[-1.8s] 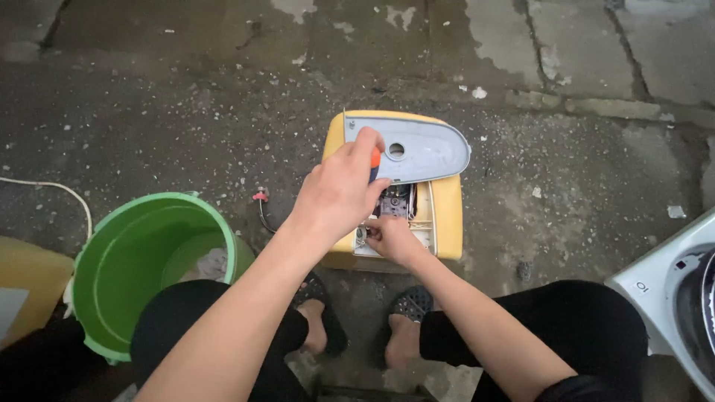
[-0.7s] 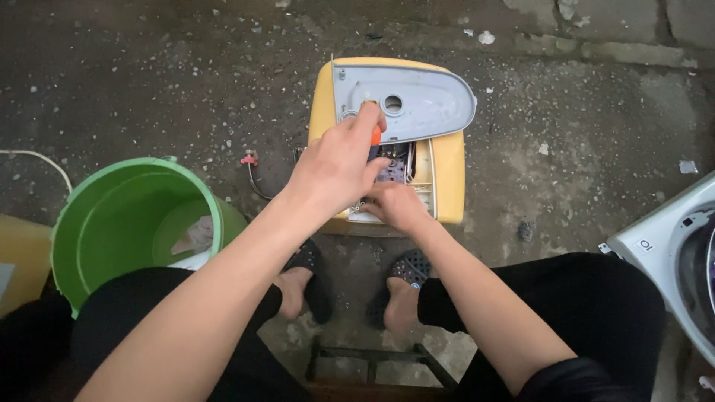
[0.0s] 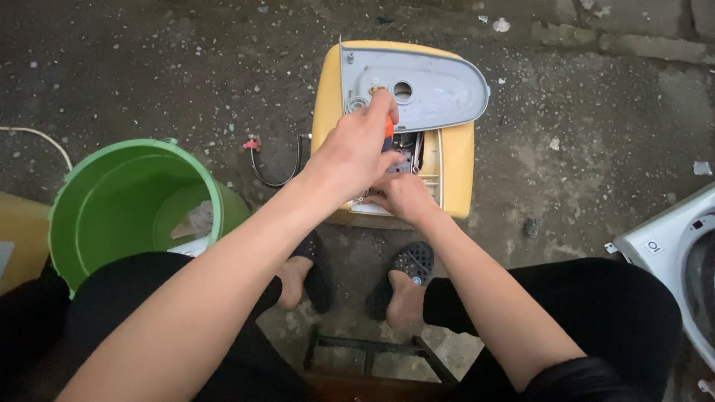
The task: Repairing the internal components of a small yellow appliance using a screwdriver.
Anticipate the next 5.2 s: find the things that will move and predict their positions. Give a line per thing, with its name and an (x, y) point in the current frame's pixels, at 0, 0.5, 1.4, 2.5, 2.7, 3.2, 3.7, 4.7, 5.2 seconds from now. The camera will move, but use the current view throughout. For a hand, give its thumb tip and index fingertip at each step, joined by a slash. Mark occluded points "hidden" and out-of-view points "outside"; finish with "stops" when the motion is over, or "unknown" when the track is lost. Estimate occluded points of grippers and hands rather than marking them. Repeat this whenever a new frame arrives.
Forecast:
orange and dark blue screwdriver: (388, 134) (390, 141) (389, 144) (373, 157) (388, 151) (387, 151) (388, 156) (383, 155) (389, 160)
left hand: (394, 158)/(393, 121) (392, 167)/(394, 132) (391, 166)/(390, 132) (384, 178)/(378, 147) (394, 172)/(389, 142) (397, 169)/(390, 140) (386, 171)/(386, 147) (385, 167)/(383, 146) (391, 172)/(390, 152)

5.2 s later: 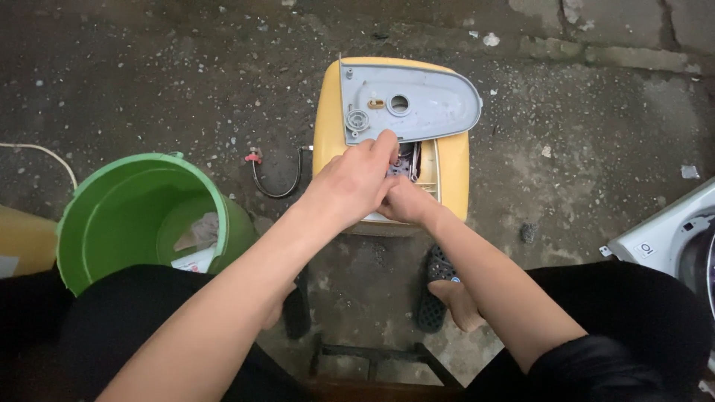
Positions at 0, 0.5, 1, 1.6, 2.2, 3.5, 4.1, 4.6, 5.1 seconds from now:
left hand: (391, 181)/(389, 163) (392, 189)/(411, 173) (398, 188)/(404, 158) (396, 178)/(409, 163) (406, 180)/(416, 163) (401, 183)/(404, 170) (393, 176)/(411, 162) (392, 176)/(408, 159) (393, 187)/(404, 163)
right hand: (374, 212)/(382, 205) (370, 208)/(374, 194) (367, 206)/(366, 186) (369, 210)/(375, 198) (360, 206)/(373, 194) (371, 215)/(373, 197) (380, 209)/(381, 189) (369, 208)/(376, 189) (365, 204)/(373, 188)

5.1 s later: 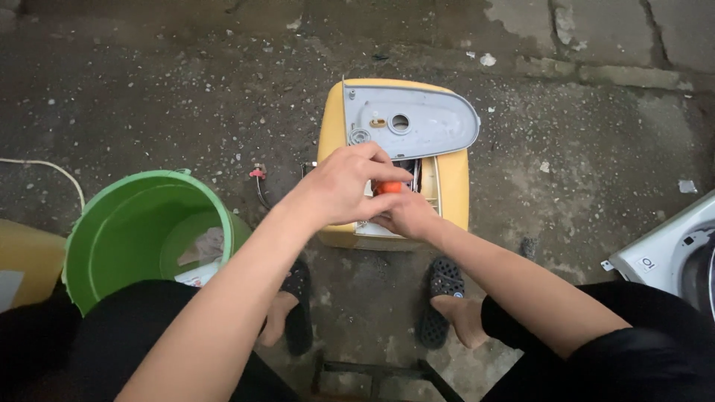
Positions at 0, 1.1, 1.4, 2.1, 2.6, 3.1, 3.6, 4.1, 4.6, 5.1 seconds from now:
left hand: (396, 201)/(406, 179) (414, 196)/(426, 179) (409, 189)/(421, 172) (400, 194)/(412, 176) (397, 194)/(415, 175) (416, 198)/(418, 179) (406, 191)/(416, 180) (411, 201)/(419, 178) (403, 194)/(415, 179) (401, 192)/(415, 177)
right hand: (368, 218)/(376, 202) (361, 214)/(365, 194) (358, 214)/(362, 194) (367, 220)/(372, 197) (368, 213)/(375, 190) (369, 217)/(376, 192) (373, 219)/(379, 194) (371, 217)/(377, 195) (376, 224)/(381, 200) (407, 198)/(404, 177)

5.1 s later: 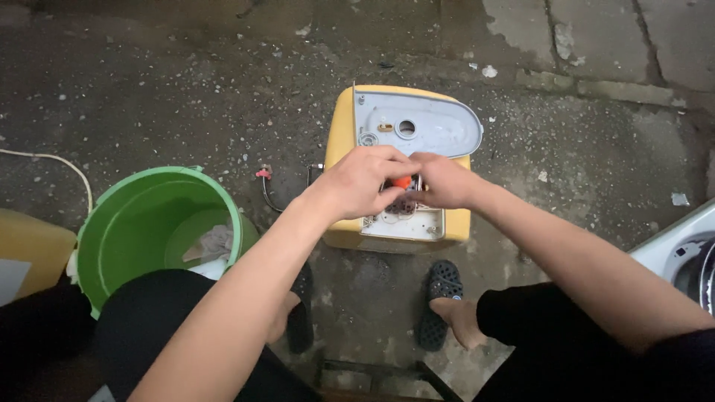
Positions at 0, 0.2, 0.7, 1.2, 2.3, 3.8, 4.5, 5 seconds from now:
left hand: (404, 191)/(417, 176) (405, 190)/(412, 174) (403, 192)/(413, 171) (400, 199)/(413, 176) (392, 206)/(420, 177) (396, 190)/(399, 161) (397, 193)/(396, 167) (398, 187)/(397, 160)
right hand: (408, 198)/(405, 178) (412, 182)/(396, 134) (418, 159)/(412, 101) (393, 210)/(390, 197) (371, 219)/(372, 209) (380, 223)/(386, 210) stops

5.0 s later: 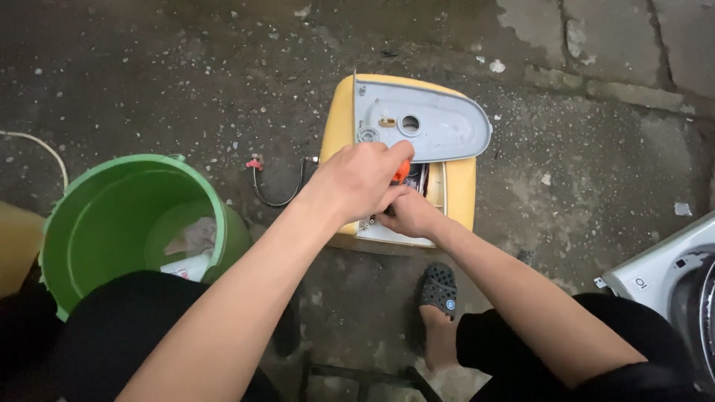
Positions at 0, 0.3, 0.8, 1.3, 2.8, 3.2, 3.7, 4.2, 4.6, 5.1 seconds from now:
left hand: (401, 192)/(400, 162) (404, 195)/(402, 168) (400, 192)/(397, 164) (398, 196)/(406, 167) (395, 167)/(421, 145) (411, 170)/(429, 157) (410, 169)/(423, 162) (424, 178)/(425, 164) (400, 169)/(407, 175) (413, 172)/(429, 157)
right hand: (379, 221)/(383, 210) (379, 218)/(381, 210) (381, 219)/(381, 209) (382, 216)/(382, 210) (376, 224)/(378, 199) (371, 224)/(375, 196) (377, 215)/(375, 197) (373, 211)/(378, 195) (395, 201)/(388, 180) (382, 196)/(405, 158)

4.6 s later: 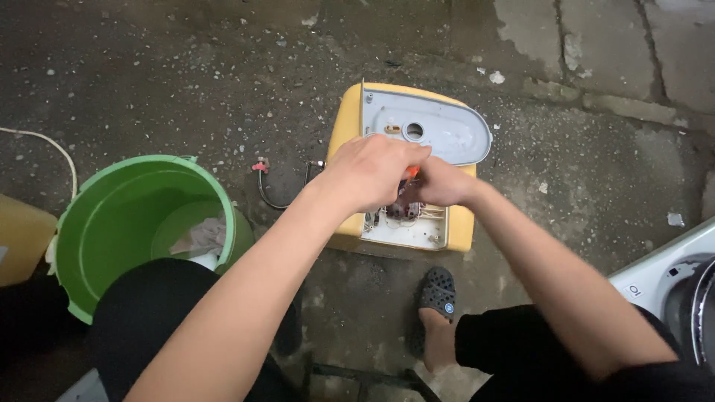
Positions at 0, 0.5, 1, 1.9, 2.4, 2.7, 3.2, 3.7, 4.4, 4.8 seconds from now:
orange and dark blue screwdriver: (409, 175) (406, 168) (399, 164) (409, 157) (407, 160) (405, 163) (408, 169) (404, 165) (401, 170) (399, 173)
left hand: (404, 173)/(410, 179) (416, 175)/(431, 161) (411, 172)/(419, 156) (420, 165)/(426, 148) (416, 167)/(428, 152) (402, 165)/(419, 155) (421, 174)/(433, 167) (410, 175)/(420, 166) (410, 182)/(421, 164) (417, 188)/(421, 172)
right hand: (397, 204)/(390, 184) (386, 198)/(407, 163) (384, 216)/(389, 191) (384, 223)/(382, 223) (384, 221)/(379, 220) (388, 224)/(390, 217) (399, 195)/(407, 131) (390, 197)/(402, 141) (383, 200)/(392, 153) (391, 199)/(397, 179)

